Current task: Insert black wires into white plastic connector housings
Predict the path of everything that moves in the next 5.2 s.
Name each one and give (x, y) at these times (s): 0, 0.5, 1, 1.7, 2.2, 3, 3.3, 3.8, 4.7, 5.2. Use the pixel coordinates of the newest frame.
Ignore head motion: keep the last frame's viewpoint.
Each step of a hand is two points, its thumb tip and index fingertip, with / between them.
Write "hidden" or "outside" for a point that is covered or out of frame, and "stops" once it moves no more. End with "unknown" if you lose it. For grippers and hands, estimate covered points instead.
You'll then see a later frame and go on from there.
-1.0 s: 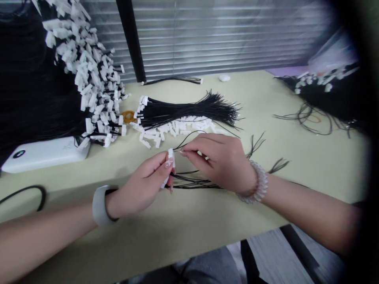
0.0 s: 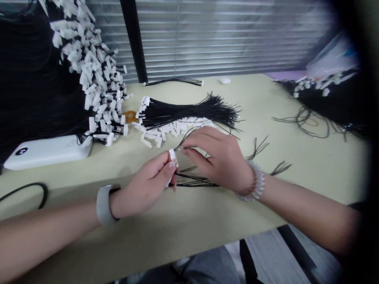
white connector housing: (172, 155) (168, 151) (163, 148) (162, 149) (164, 148) (164, 149) (168, 151) (174, 158) (176, 163) (152, 142)
black wire harness with white connector: (197, 178) (196, 165) (190, 166) (191, 161) (195, 163) (202, 164) (199, 167) (197, 175) (196, 178) (194, 154)
left hand: (175, 162)/(176, 174) (171, 156)/(174, 167) (169, 153)/(171, 163) (168, 154)/(171, 163) (168, 154)/(171, 164) (169, 155)/(172, 166) (170, 157)/(173, 167) (176, 164)/(176, 177) (179, 170)/(177, 183) (159, 146)/(162, 153)
right hand: (189, 151)/(186, 152) (185, 169)/(188, 177) (196, 163)/(197, 168) (188, 165)/(186, 172) (201, 149)/(200, 152) (255, 91)/(256, 81) (195, 147)/(196, 151) (190, 153)/(192, 160) (188, 157)/(190, 164) unknown

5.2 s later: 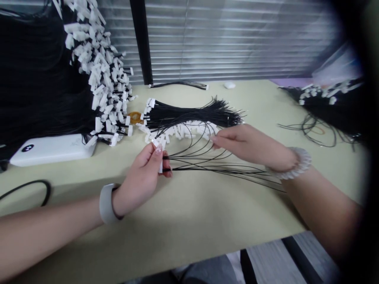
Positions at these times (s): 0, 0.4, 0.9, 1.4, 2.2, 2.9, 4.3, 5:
white connector housing: (157, 144) (160, 144) (162, 146) (164, 147) (176, 158) (177, 159) (164, 146) (173, 155)
black wire harness with white connector: (198, 158) (194, 158) (200, 160) (206, 165) (201, 180) (200, 180) (202, 160) (201, 169)
left hand: (164, 148)/(167, 155) (166, 149)/(168, 155) (169, 151)/(172, 160) (170, 152)/(172, 161) (178, 163)/(178, 175) (180, 165)/(180, 177) (170, 153)/(172, 163) (176, 163)/(178, 174)

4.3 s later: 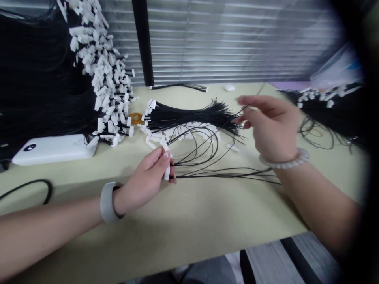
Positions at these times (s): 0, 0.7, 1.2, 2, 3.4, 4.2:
white connector housing: (165, 147) (174, 156) (174, 157) (175, 157) (178, 164) (176, 160)
black wire harness with white connector: (203, 160) (202, 169) (201, 171) (201, 172) (199, 180) (196, 181)
left hand: (171, 153)/(173, 163) (177, 163)/(179, 174) (178, 163)/(179, 174) (178, 164)/(179, 176) (182, 171)/(180, 186) (179, 164)/(179, 177)
right hand: (245, 111)/(241, 102) (203, 154)/(203, 158) (203, 156)/(208, 162) (201, 156)/(210, 164) (196, 163)/(195, 164) (194, 163)/(194, 165)

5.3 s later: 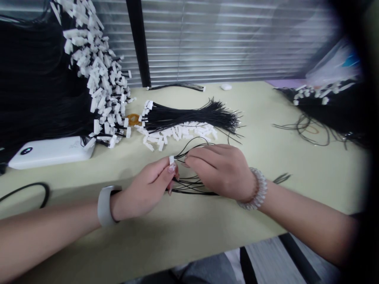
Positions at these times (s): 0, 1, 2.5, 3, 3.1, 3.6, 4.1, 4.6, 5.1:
white connector housing: (172, 161) (162, 152) (164, 162) (163, 159) (162, 158) (156, 149) (163, 154) (168, 158) (170, 159)
black wire harness with white connector: (193, 181) (197, 163) (202, 150) (203, 147) (201, 143) (197, 154) (196, 168) (193, 175) (192, 178)
left hand: (174, 166)/(176, 178) (167, 154)/(172, 164) (168, 167)/(174, 169) (168, 164)/(173, 168) (167, 161)/(173, 166) (161, 151)/(166, 159) (165, 155)/(169, 168) (170, 160)/(174, 175) (172, 162)/(174, 177)
right hand: (193, 163)/(191, 164) (203, 147)/(205, 146) (184, 183)/(184, 192) (186, 177)/(186, 178) (190, 171)/(191, 174) (286, 88)/(288, 72) (197, 153)/(195, 157) (190, 163)/(185, 166) (190, 167)/(189, 173)

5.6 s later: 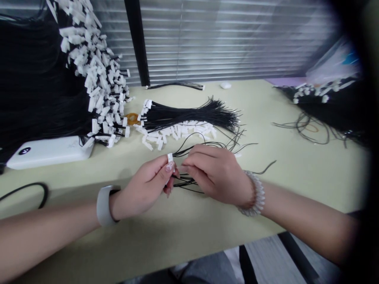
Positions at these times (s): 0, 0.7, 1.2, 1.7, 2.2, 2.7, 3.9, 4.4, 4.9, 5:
white connector housing: (170, 159) (151, 144) (154, 146) (157, 148) (156, 146) (157, 146) (164, 151) stops
black wire harness with white connector: (189, 177) (191, 152) (190, 153) (191, 151) (187, 150) (193, 154) (191, 163) (191, 165) stops
left hand: (174, 163)/(174, 178) (158, 147)/(163, 154) (160, 148)/(165, 153) (164, 151)/(168, 155) (162, 149)/(167, 153) (163, 149)/(168, 154) (170, 154)/(173, 164) (172, 156)/(175, 166) stops
right hand: (187, 167)/(187, 171) (209, 130)/(216, 140) (196, 172)/(201, 180) (182, 171)/(187, 179) (188, 162)/(189, 167) (220, 131)/(215, 133) (192, 156)/(192, 162) (194, 157)/(191, 160) stops

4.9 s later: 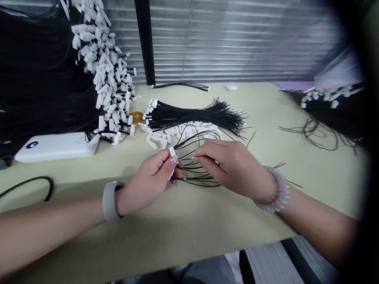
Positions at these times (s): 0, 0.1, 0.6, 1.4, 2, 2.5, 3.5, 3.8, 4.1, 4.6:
white connector housing: (172, 153) (172, 152) (172, 153) (176, 157) (161, 145) stops
black wire harness with white connector: (197, 167) (197, 167) (197, 168) (195, 173) (197, 155) (195, 149) (196, 150) (196, 150) (196, 155) (202, 156)
left hand: (178, 157)/(180, 167) (178, 157)/(180, 167) (178, 158)/(180, 167) (180, 162)/(182, 173) (167, 147)/(172, 154) (170, 152)/(174, 155) stops
right hand: (201, 157)/(198, 162) (202, 158)/(199, 162) (196, 157)/(202, 167) (194, 161)/(194, 165) (218, 136)/(228, 144) (198, 167)/(199, 177) (198, 166)/(198, 174) (197, 166)/(200, 173) (209, 151)/(206, 153) (276, 95)/(279, 74)

